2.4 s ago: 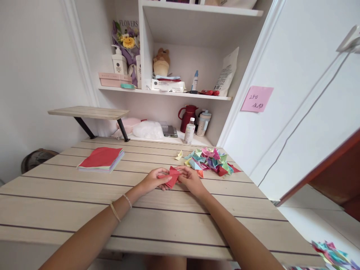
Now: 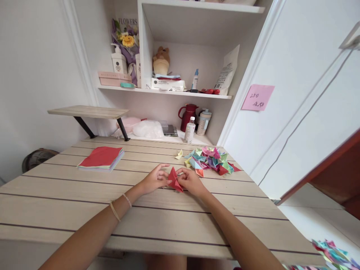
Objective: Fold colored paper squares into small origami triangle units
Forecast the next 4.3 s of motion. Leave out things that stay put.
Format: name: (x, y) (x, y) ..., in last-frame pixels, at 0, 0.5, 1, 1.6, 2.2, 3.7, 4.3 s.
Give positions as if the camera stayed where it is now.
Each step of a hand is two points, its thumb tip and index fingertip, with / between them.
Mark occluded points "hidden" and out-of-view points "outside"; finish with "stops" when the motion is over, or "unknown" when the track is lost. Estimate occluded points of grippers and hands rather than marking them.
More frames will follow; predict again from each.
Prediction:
red origami paper: (174, 180) (174, 179) (174, 180) (175, 178) (174, 176) (172, 172) (172, 174)
left hand: (171, 182)/(170, 168) (174, 185)/(173, 183) (171, 179)/(170, 182) (174, 182)/(174, 183) (171, 179)/(170, 182) (167, 172)/(168, 171) (171, 181)/(171, 171)
right hand: (177, 182)/(174, 177) (178, 183)/(174, 177) (178, 182)/(175, 179) (179, 178)/(178, 176) (176, 178)/(173, 174) (179, 175)/(173, 167) (177, 174)/(175, 171)

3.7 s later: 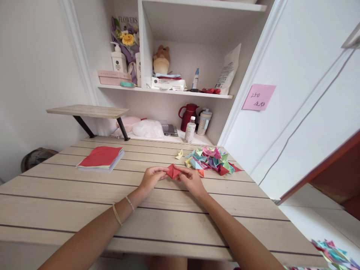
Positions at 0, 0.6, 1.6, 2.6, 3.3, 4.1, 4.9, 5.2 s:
red origami paper: (173, 172) (172, 174) (173, 174) (172, 177) (174, 178) (172, 180) (164, 171) (167, 168)
left hand: (168, 173)/(168, 171) (171, 181)/(171, 171) (171, 179)/(171, 173) (170, 176)/(170, 171) (172, 176)/(172, 177) (170, 173)/(170, 175) (168, 172)/(165, 171) (166, 171)/(164, 163)
right hand: (180, 175)/(174, 167) (178, 174)/(176, 171) (175, 180)/(175, 173) (176, 177)/(173, 178) (180, 176)/(175, 174) (176, 179)/(174, 181) (173, 179)/(173, 173) (175, 178)/(174, 174)

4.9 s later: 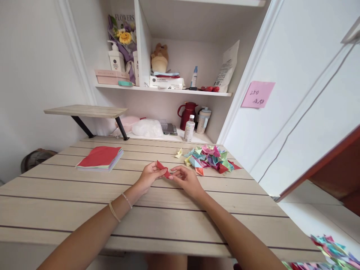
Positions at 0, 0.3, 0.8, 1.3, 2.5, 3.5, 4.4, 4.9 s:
red origami paper: (163, 170) (166, 167) (169, 173) (212, 147) stops
red origami paper: (100, 156) (100, 156) (100, 156) (99, 154) (167, 157) (167, 167) (169, 164) (166, 162)
left hand: (167, 171)/(164, 170) (165, 170)/(163, 162) (166, 169)/(168, 162) (119, 159)/(110, 154) (153, 156)/(153, 155) (159, 168)/(160, 158) (165, 166)/(161, 161) (167, 170)/(167, 164)
right hand: (172, 178)/(172, 172) (174, 176)/(173, 173) (177, 177)/(173, 176) (217, 156)/(215, 151) (175, 175)/(179, 156) (178, 170)/(177, 160) (176, 175)/(174, 172) (174, 174)/(174, 173)

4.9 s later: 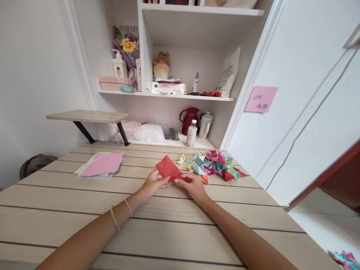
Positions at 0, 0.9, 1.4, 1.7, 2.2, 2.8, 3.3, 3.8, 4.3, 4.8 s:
red origami paper: (169, 170) (171, 171) (173, 171) (175, 169) (174, 172) (176, 179) (176, 179) (173, 187) (174, 190) (169, 187)
left hand: (170, 178)/(170, 171) (170, 179)/(169, 166) (172, 180)/(170, 165) (173, 183)/(173, 171) (170, 177)/(167, 168) (170, 179)/(170, 182) (169, 177)/(170, 180) (168, 173)/(173, 175) (171, 177)/(175, 177) (169, 178)/(166, 172)
right hand: (177, 182)/(177, 180) (177, 185)/(175, 172) (179, 182)/(177, 172) (180, 179)/(179, 178) (181, 177)/(178, 176) (181, 178)/(182, 186) (179, 182)/(177, 173) (181, 184)/(175, 181) (179, 184)/(172, 181) (176, 187)/(175, 185)

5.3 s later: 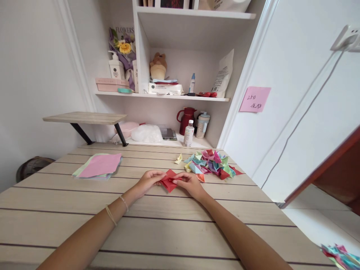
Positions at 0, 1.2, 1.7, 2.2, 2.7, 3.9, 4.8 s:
left hand: (165, 177)/(166, 175) (168, 183)/(168, 175) (166, 177)/(166, 178) (167, 179)/(170, 175) (167, 179)/(172, 175) (167, 178)/(168, 174) (170, 183)/(168, 175)

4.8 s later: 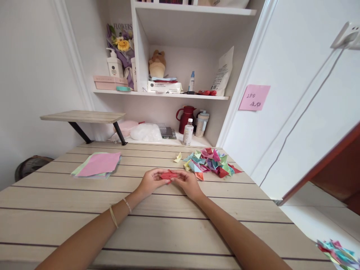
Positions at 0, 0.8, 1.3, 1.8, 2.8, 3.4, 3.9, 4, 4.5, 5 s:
left hand: (169, 182)/(167, 173) (169, 183)/(169, 179) (169, 182)/(167, 176) (169, 180)/(169, 179) (167, 179)/(169, 183) (165, 173)/(166, 173) (169, 180)/(169, 176) (168, 178)/(166, 176) (169, 177)/(168, 177) (164, 177)/(163, 164)
right hand: (173, 181)/(170, 172) (174, 179)/(170, 178) (174, 180)/(170, 176) (176, 180)/(170, 176) (173, 179)/(170, 180) (172, 179)/(170, 181) (172, 180)/(171, 181) (171, 179)/(171, 178) (169, 182)/(169, 182) (178, 178)/(174, 177)

